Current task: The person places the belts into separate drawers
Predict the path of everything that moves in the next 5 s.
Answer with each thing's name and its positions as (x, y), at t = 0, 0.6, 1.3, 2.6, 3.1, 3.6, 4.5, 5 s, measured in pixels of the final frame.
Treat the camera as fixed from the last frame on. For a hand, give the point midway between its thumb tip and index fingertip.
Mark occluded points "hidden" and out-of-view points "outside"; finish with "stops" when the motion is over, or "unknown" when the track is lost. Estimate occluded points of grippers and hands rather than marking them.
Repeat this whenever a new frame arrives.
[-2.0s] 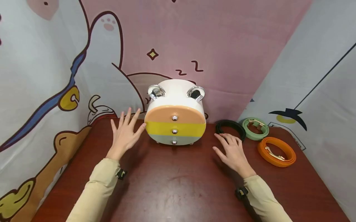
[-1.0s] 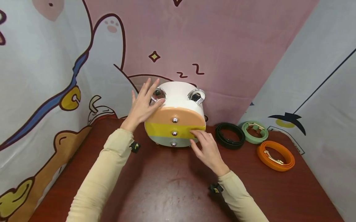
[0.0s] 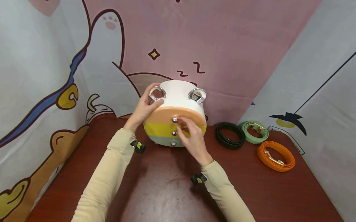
peach-orange drawer with silver knob: (174, 116) (174, 116) (173, 119) (174, 129) (175, 129) (174, 131) (174, 134) (174, 135)
right hand: (181, 123) (177, 121) (177, 125) (177, 144) (178, 145) (176, 147) (177, 155) (176, 156)

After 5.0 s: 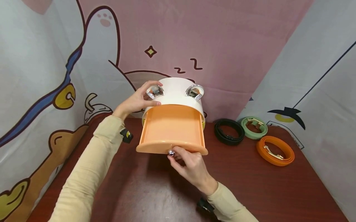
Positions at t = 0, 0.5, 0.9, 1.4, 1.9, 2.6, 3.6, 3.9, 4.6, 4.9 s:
right hand: (174, 154) (176, 155) (187, 151) (209, 132) (218, 130) (227, 133) (265, 141) (278, 140) (294, 147) (292, 149)

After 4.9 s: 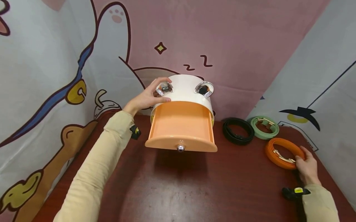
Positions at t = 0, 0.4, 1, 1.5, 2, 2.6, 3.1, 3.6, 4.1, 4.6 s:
coiled orange belt: (285, 154) (280, 154) (265, 154) (261, 151) (253, 143) (247, 135) (233, 128) (211, 124) (205, 123) (201, 122)
right hand: (305, 150) (298, 149) (282, 148) (277, 143) (267, 133) (262, 120) (244, 113) (223, 110) (217, 112) (214, 111)

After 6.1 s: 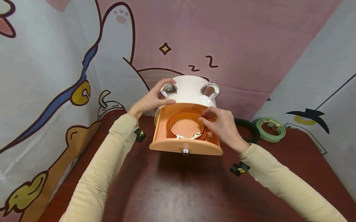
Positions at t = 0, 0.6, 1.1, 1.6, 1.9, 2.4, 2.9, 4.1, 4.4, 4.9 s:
right hand: (205, 118) (211, 117) (209, 129) (201, 146) (196, 154) (191, 158) (190, 154) (191, 148) (191, 146) (190, 142)

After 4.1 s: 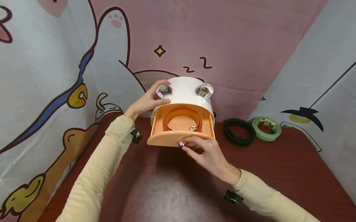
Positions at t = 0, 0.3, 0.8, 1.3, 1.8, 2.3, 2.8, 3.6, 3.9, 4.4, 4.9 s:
peach-orange drawer with silver knob: (182, 131) (182, 130) (182, 128) (181, 126) (181, 123) (181, 121) (181, 118) (181, 114) stops
right hand: (185, 147) (185, 145) (185, 141) (184, 138) (184, 133) (185, 129) (184, 125) (185, 119) (186, 117) (187, 119) (189, 135)

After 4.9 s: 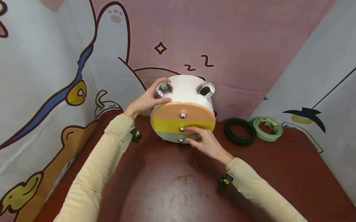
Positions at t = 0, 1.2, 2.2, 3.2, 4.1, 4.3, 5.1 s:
yellow drawer with silver knob: (182, 127) (181, 128) (181, 129) (182, 132) (184, 136) (184, 138) (185, 140)
right hand: (189, 135) (183, 130) (184, 132) (184, 137) (184, 144) (183, 146) (182, 148)

